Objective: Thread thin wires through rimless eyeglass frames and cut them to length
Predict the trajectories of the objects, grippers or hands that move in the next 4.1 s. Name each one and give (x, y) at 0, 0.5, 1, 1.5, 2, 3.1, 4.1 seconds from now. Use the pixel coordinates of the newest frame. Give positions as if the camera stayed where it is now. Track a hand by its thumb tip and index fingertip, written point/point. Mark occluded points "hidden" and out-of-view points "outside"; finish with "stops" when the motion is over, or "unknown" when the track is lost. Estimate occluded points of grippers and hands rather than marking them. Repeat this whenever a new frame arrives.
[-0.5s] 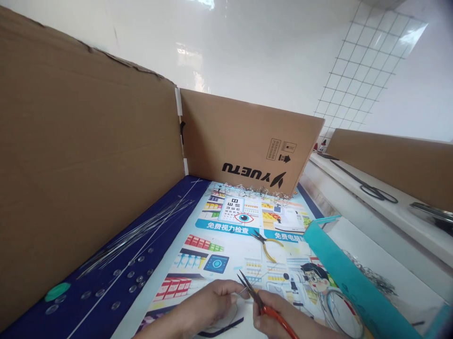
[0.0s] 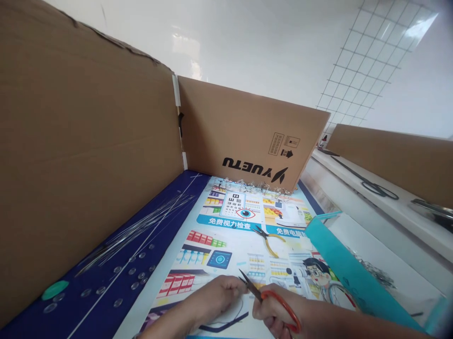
red-handled scissors: (265, 300) (281, 296) (292, 246) (294, 250) stops
small bunch of thin wires: (245, 292) (238, 271) (238, 267) (236, 267) (237, 266) (231, 254) (227, 258)
left hand: (246, 292)/(247, 300) (238, 273)/(239, 283) (239, 268)/(239, 279) (239, 266)/(239, 278) (238, 265)/(235, 278) (236, 256)/(237, 259) (233, 258)/(230, 264)
right hand: (264, 323)/(269, 315) (278, 303)/(274, 296) (296, 253)/(292, 251) (268, 293)/(268, 295) (274, 283)/(273, 280) (239, 269)/(235, 268) (238, 275)/(231, 275)

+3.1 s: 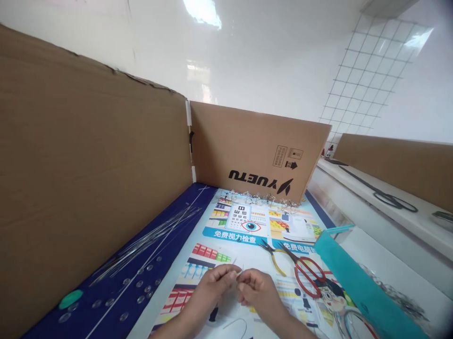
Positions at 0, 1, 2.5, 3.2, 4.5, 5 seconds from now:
small bunch of thin wires: (234, 268) (230, 273) (235, 276) (236, 283) (230, 269) (222, 258)
left hand: (239, 271)/(241, 274) (236, 272)/(233, 280) (236, 279)/(235, 279) (233, 279)/(231, 284) (232, 276)/(232, 288) (227, 264)/(235, 271)
right hand: (242, 286)/(239, 284) (241, 292)/(234, 292) (246, 297)/(237, 297) (247, 286)/(243, 295) outside outside

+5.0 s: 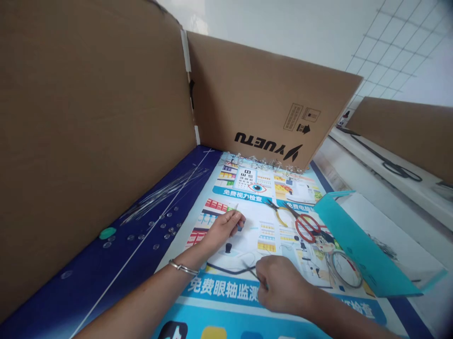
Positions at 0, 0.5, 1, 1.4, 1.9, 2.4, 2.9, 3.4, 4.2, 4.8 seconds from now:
small bunch of thin wires: (236, 210) (245, 216) (246, 219) (245, 225) (243, 229) (243, 224) (243, 224) (245, 224) (241, 223) (242, 221)
left hand: (241, 215)/(247, 221) (250, 221)/(255, 212) (249, 220)/(254, 225) (256, 231)/(261, 224) (251, 235)/(257, 223) (249, 227)/(251, 231) (249, 226)/(251, 229) (250, 226)/(247, 234) (248, 224)/(243, 231) (248, 225)/(243, 229)
right hand: (265, 285)/(264, 284) (247, 227)/(242, 225) (252, 221)/(248, 218) (248, 226)/(244, 227) (248, 226)/(246, 230) (247, 228)/(245, 230) (249, 225)/(245, 227) (250, 224)/(247, 224) stops

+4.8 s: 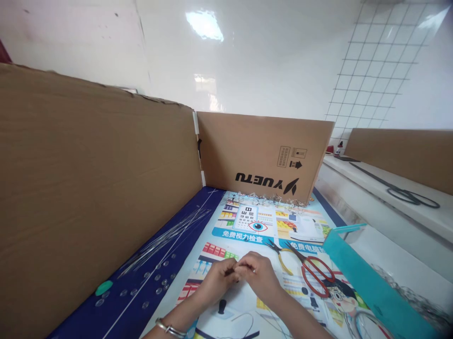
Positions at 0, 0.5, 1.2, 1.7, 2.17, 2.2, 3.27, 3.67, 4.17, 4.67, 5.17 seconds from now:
red-handled scissors: (309, 265) (309, 265) (309, 265) (309, 265) (309, 265) (309, 265) (307, 268) (312, 258) (391, 326) outside outside
small bunch of thin wires: (234, 268) (234, 271) (235, 271) (242, 265) (243, 271) (243, 271) (256, 274) (261, 275) (347, 265) (418, 303) (412, 305)
left hand: (242, 274)/(237, 279) (241, 278)/(239, 280) (243, 279)/(237, 285) (248, 270)/(244, 286) (247, 281)/(244, 292) (247, 280)/(245, 291) unknown
right hand: (241, 269)/(236, 272) (240, 270)/(237, 271) (240, 277)/(236, 279) (246, 267)/(246, 274) (245, 271)/(245, 275) (245, 270)/(245, 274) (316, 279)/(307, 267) (314, 268)/(313, 248) (383, 315)/(365, 318) outside outside

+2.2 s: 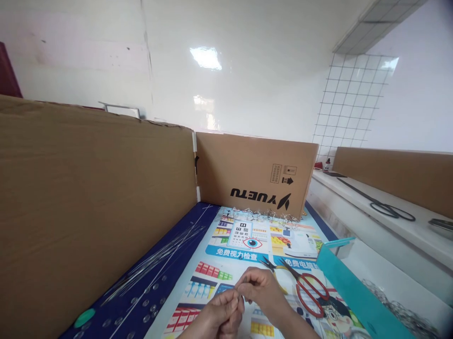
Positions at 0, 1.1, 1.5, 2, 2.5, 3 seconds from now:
red-handled scissors: (302, 282) (301, 285) (305, 273) (373, 334) outside outside
small bunch of thin wires: (236, 288) (250, 291) (254, 292) (333, 276) (395, 310) (393, 314)
right hand: (239, 287)/(239, 292) (309, 296)/(301, 283) (307, 284)/(305, 263) (365, 323)/(352, 329) outside outside

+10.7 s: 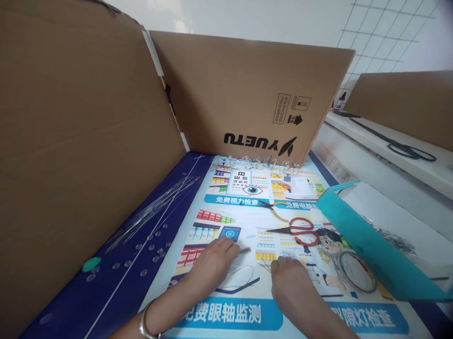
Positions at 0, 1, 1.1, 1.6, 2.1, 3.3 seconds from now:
small bunch of thin wires: (243, 250) (238, 252) (237, 251) (230, 251) stops
small clear eyeglass piece with wire: hidden hidden hidden (249, 281) (242, 274) (229, 245)
left hand: (233, 254)/(236, 257) (233, 257)/(239, 253) (233, 258)/(240, 247) (246, 287)/(254, 283) (235, 266)/(239, 269) (225, 239)/(221, 241)
right hand: (282, 277)/(277, 274) (280, 265)/(277, 267) (277, 266)/(275, 268) (259, 292)/(252, 289) (256, 276)/(252, 280) (260, 279)/(264, 284)

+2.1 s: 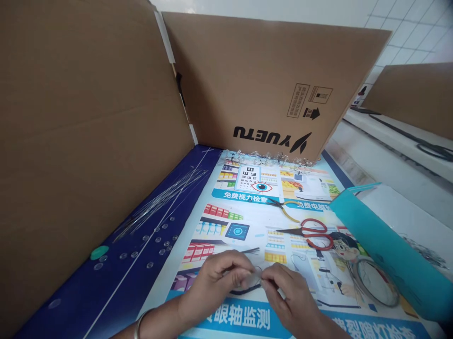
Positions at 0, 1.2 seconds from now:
small clear eyeglass piece with wire: (253, 277) (239, 244)
left hand: (246, 268)/(250, 272) (235, 238)/(230, 239)
right hand: (268, 281)/(264, 284) (270, 282)/(274, 288)

